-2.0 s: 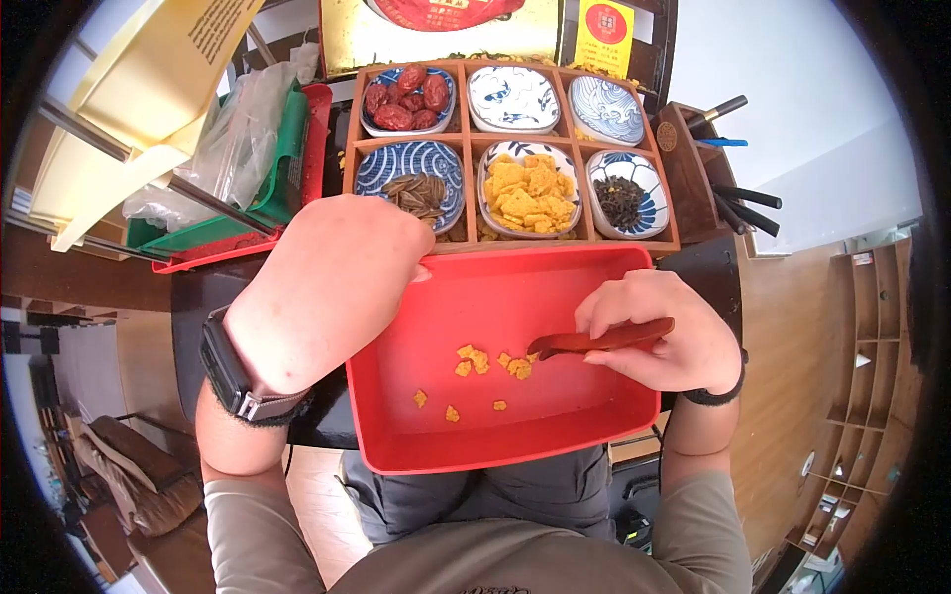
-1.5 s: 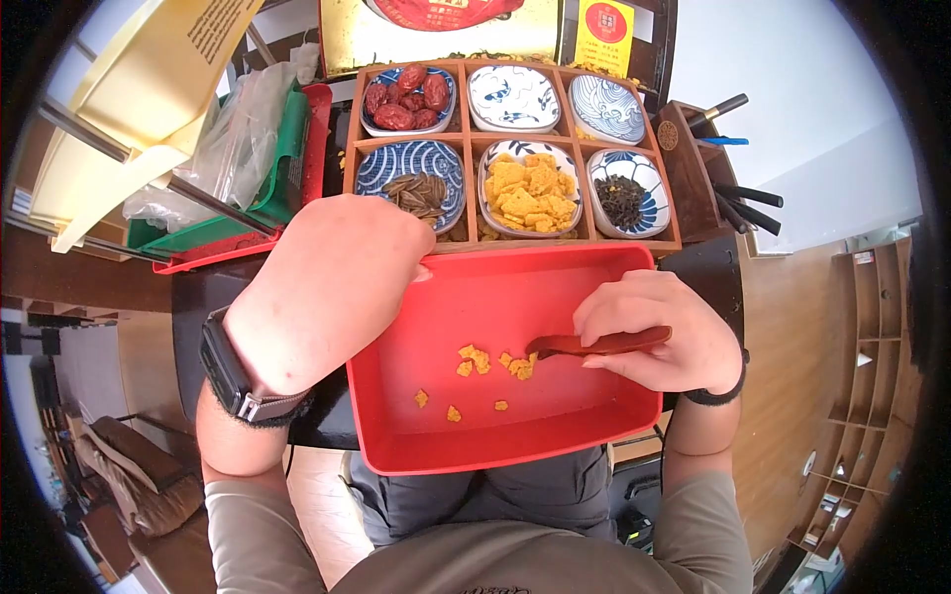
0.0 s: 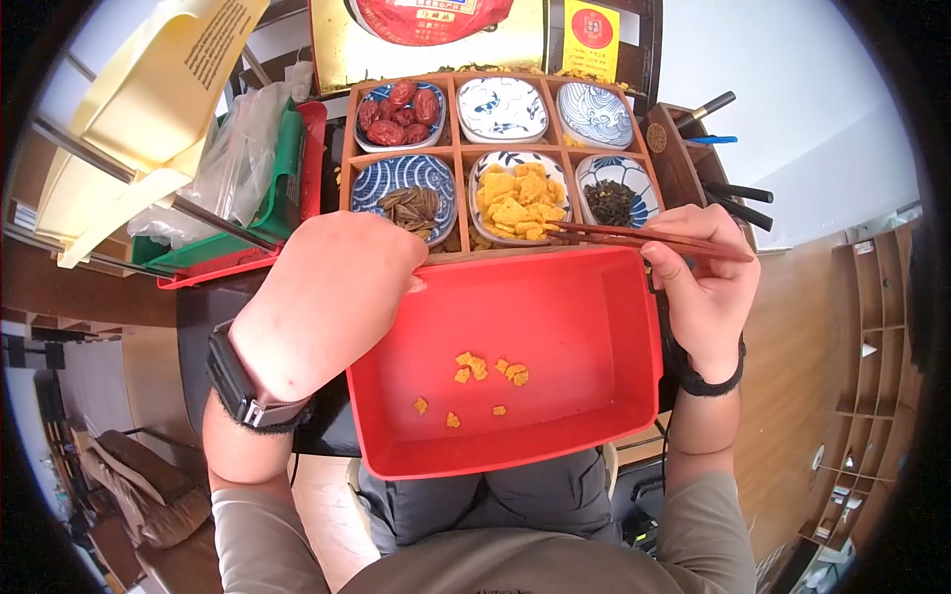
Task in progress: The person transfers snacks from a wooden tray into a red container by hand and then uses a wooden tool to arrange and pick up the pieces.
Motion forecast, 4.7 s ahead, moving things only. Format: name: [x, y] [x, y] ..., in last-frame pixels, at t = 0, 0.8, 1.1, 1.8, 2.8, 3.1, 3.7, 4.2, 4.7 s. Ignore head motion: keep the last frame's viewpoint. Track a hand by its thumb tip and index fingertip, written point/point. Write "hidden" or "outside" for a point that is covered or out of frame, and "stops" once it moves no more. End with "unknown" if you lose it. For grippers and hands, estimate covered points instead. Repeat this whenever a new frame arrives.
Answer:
wooden tongs: [648, 239] [648, 277] [612, 320] [588, 358] [601, 361] [648, 280] [650, 221] [659, 237] [668, 273]
yellow snack flake: [519, 370] [519, 370] [519, 370] [519, 370] [518, 369] [532, 272] hidden hidden hidden
right hand: [635, 249]/[651, 233] [643, 280]/[661, 263] [603, 335]/[614, 317] [578, 378]/[572, 357] [585, 381]/[587, 358] [636, 288]/[641, 264] [639, 229]/[637, 208] [655, 234]/[655, 218] [659, 275]/[658, 248]

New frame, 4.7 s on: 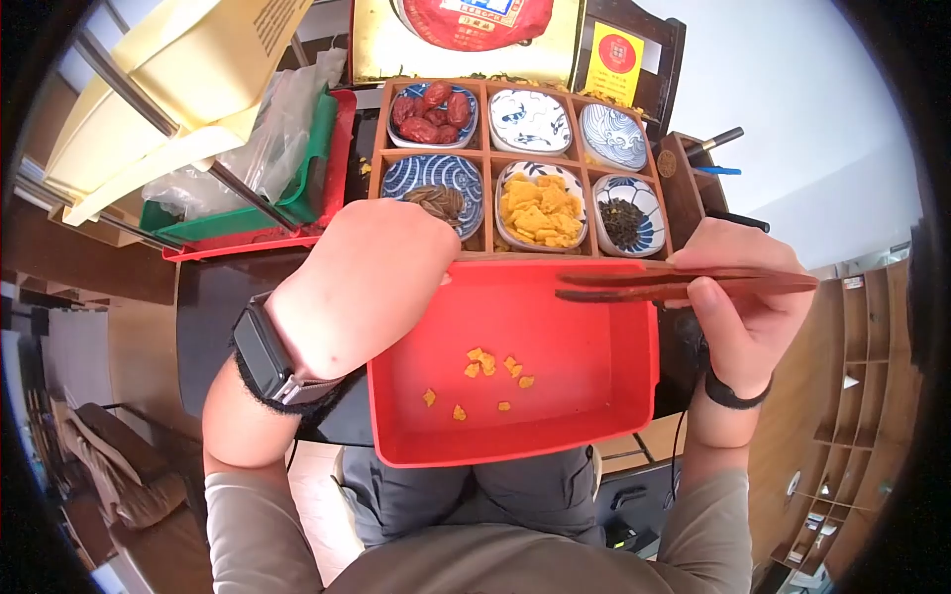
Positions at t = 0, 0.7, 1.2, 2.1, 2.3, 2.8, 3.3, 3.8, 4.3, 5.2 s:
wooden tongs: [684, 284] [592, 395] [587, 394] [580, 390] [579, 392] [570, 395] [623, 357] [652, 224] [652, 291] [578, 375]
yellow snack flake: [516, 370] [516, 370] [516, 370] [516, 370] [516, 370] [513, 376] [533, 328] hidden hidden hidden
right hand: [676, 285]/[678, 262] [584, 408]/[598, 388] [579, 410]/[575, 386] [580, 410]/[580, 387] [575, 413]/[567, 387] [578, 415]/[581, 395] [619, 383]/[616, 341] [645, 236]/[644, 206] [640, 310]/[640, 277] [578, 393]/[566, 365]

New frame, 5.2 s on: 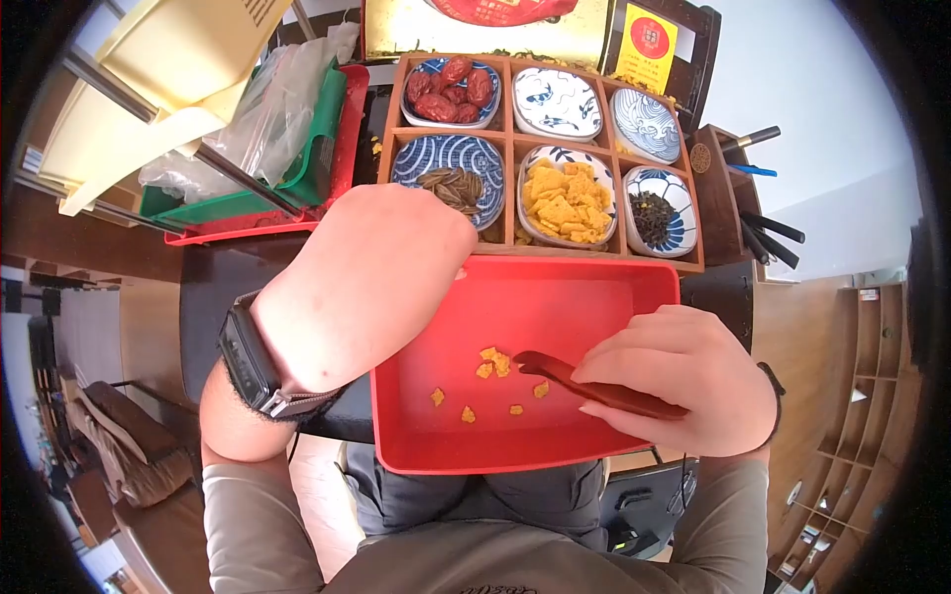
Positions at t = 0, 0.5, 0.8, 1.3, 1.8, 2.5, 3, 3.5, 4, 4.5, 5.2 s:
wooden tongs: [599, 389] [594, 390] [611, 387] [611, 393] [596, 400] [598, 392] [607, 406] [577, 438] [556, 435] [548, 435] [550, 448]
yellow snack flake: [519, 365] [521, 362] [537, 364] [537, 364] [536, 368] [536, 374] [499, 396] stops
right hand: [597, 407]/[587, 378] [592, 407]/[585, 381] [609, 402]/[601, 379] [618, 408]/[600, 390] [604, 418]/[579, 395] [588, 405]/[598, 386] [596, 422]/[594, 397] [572, 456]/[561, 432] [550, 451]/[542, 433] [541, 446]/[536, 432] [542, 458]/[541, 437]

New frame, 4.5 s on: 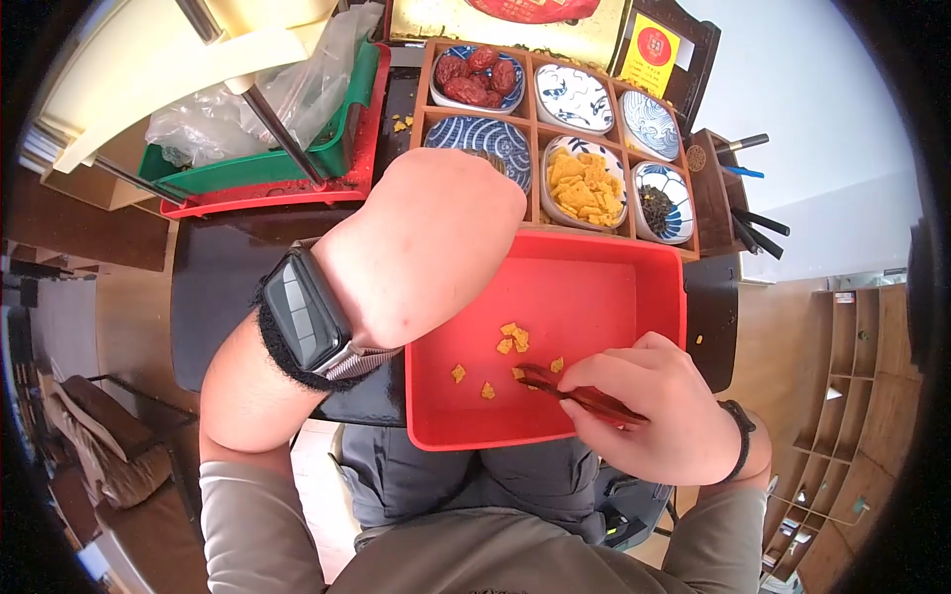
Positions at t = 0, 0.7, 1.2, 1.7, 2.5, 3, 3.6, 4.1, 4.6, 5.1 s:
wooden tongs: [584, 398] [588, 409] [717, 238] [696, 180] [672, 352] [620, 375] [613, 384] [615, 365] [610, 371] [604, 380]
yellow snack flake: [519, 373] [522, 375] [617, 215] hidden hidden hidden hidden hidden hidden hidden
yellow snack flake: [557, 365] [557, 365] [557, 365] [557, 365] [557, 365] [557, 365] [562, 363] [564, 346] stops
right hand: [576, 410]/[574, 394] [579, 421]/[581, 398] [714, 252]/[714, 228] [688, 186]/[687, 168] [662, 362]/[662, 342] [618, 383]/[617, 369] [610, 397]/[606, 379] [615, 377]/[606, 362] [607, 391]/[596, 364] [598, 385]/[596, 373]

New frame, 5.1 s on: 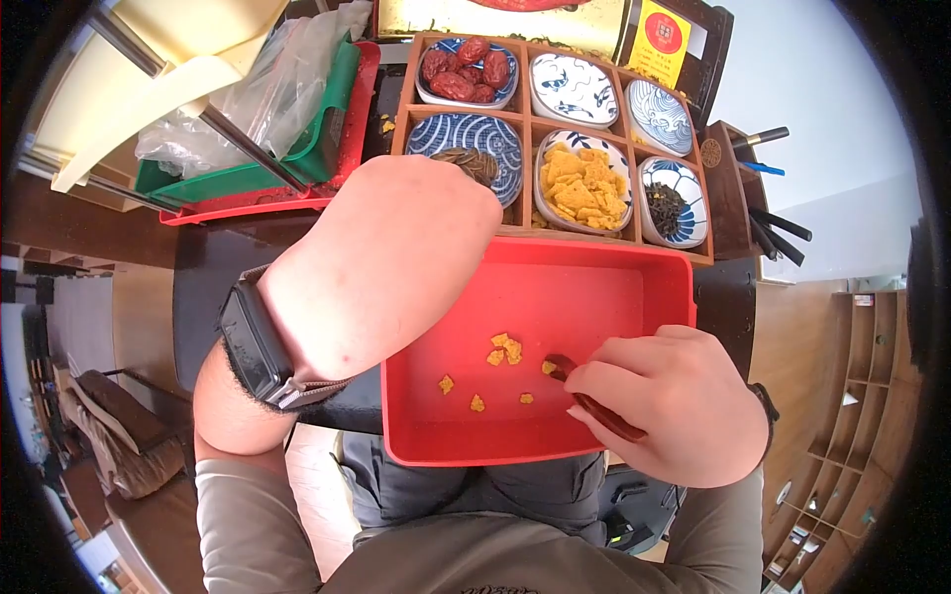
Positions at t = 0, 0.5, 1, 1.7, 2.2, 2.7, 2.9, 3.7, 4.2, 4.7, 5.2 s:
wooden tongs: [594, 402] [605, 398] [608, 408] [607, 400] [614, 398] [596, 393] [592, 397] [590, 395] [701, 325] [709, 206] [707, 188]
yellow snack flake: [548, 367] [539, 362] [539, 362] [539, 362] [539, 362] [539, 362] [539, 362] [531, 361] [586, 287] hidden hidden
right hand: [588, 408]/[586, 396] [600, 405]/[596, 388] [602, 413]/[592, 400] [599, 411]/[600, 382] [606, 419]/[594, 391] [594, 405]/[575, 388] [588, 407]/[572, 388] [582, 409]/[573, 383] [694, 344]/[687, 301] [702, 212]/[691, 183] [692, 194]/[683, 171]

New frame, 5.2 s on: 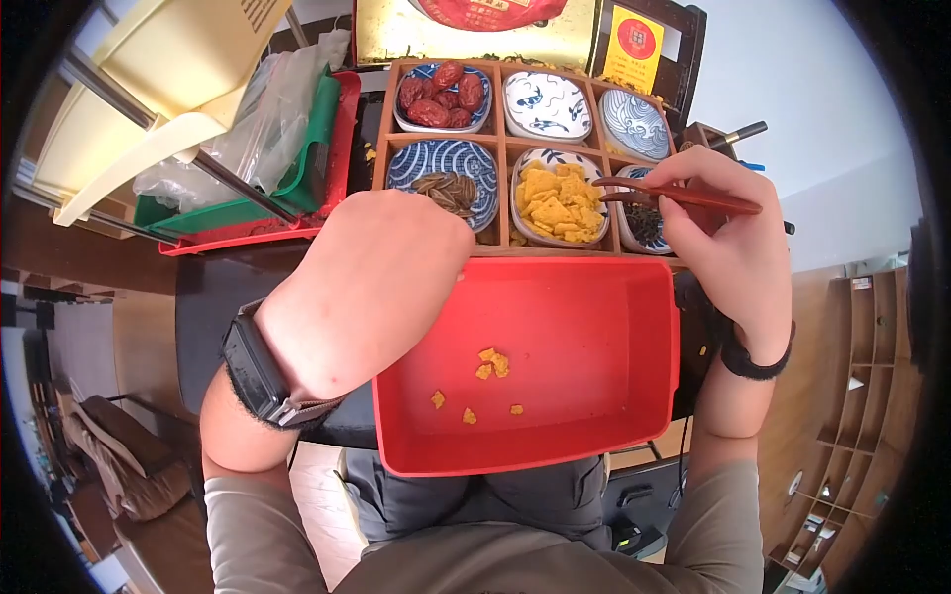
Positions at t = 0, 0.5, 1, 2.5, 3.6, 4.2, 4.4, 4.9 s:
wooden tongs: [678, 195] [690, 197] [600, 416] [563, 451] [660, 324] [666, 202] [665, 198] [661, 182]
small yellow snack flake: [516, 410] [516, 410] [516, 410] [517, 410] [553, 283] hidden hidden hidden
right hand: [663, 202]/[652, 180] [677, 198]/[672, 180] [588, 428]/[580, 403] [580, 466]/[571, 442] [660, 339]/[655, 299] [649, 205]/[653, 191] [645, 204]/[650, 194] [644, 190]/[640, 179]

